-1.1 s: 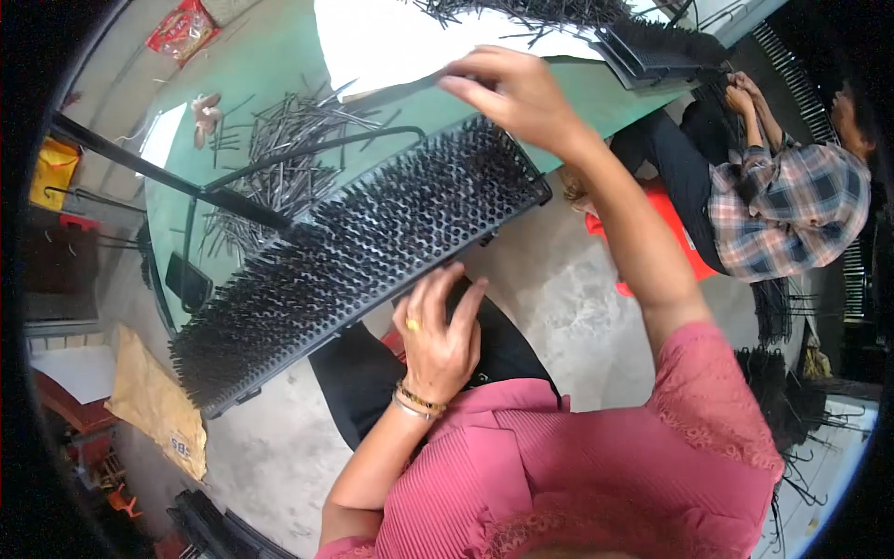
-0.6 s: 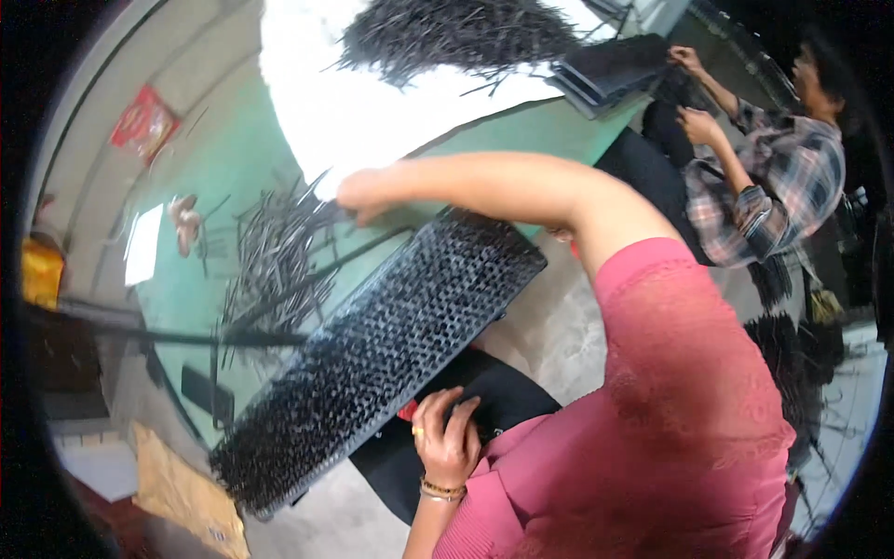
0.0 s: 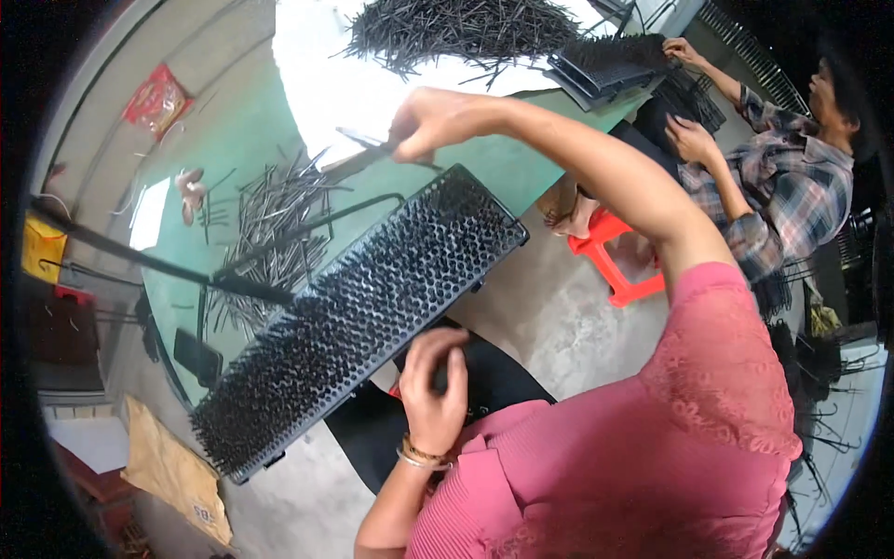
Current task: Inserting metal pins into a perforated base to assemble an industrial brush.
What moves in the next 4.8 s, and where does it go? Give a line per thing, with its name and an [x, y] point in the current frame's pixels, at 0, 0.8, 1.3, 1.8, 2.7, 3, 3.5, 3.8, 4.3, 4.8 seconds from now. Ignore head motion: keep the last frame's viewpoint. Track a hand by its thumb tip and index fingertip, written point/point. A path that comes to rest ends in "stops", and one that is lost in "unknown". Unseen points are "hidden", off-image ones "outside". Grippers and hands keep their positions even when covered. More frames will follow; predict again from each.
small bunch of dark metal pins: [380, 144] [497, 338] [488, 365] [491, 327] [495, 333] [494, 343] stops
dark metal pin: hidden hidden hidden hidden [521, 320] [516, 218] [498, 225] [500, 222] [497, 227] [488, 228]
left hand: [459, 354]/[460, 334] [498, 332]/[502, 311] [492, 349]/[505, 335] [489, 327]/[500, 319] [507, 343]/[509, 334] [507, 345]/[510, 338] stops
right hand: [407, 159]/[416, 157] [514, 345]/[503, 340] [529, 240]/[529, 209] [506, 337]/[495, 304] [522, 301]/[512, 289] [527, 230]/[520, 215] [509, 225]/[497, 212] [510, 220]/[500, 212] [509, 227]/[501, 218] [501, 237]/[494, 223]

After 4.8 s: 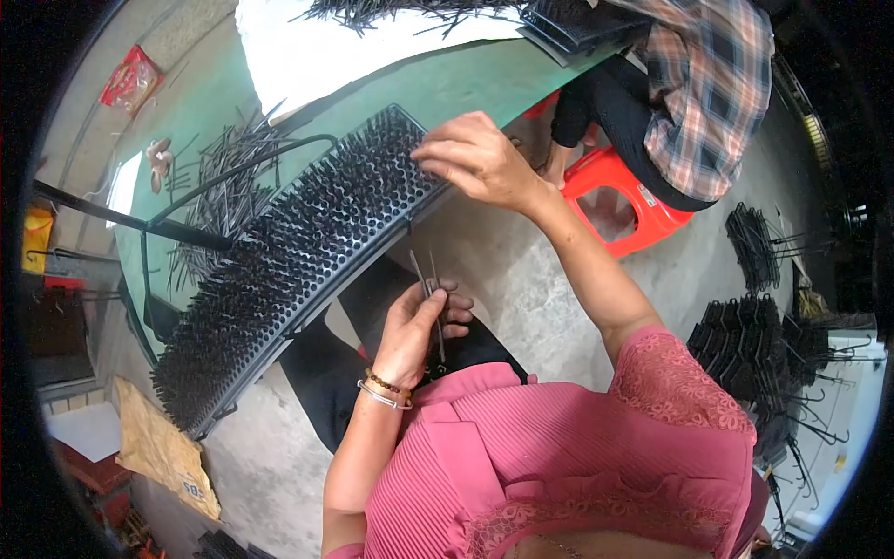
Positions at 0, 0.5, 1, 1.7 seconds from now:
small bunch of dark metal pins: [430, 292] [421, 281] [441, 300] [436, 312]
dark metal pin: hidden hidden [473, 135] [441, 132]
right hand: [431, 170]/[421, 155] [427, 176]/[424, 161] [465, 158]/[460, 151] [450, 140]/[449, 123]

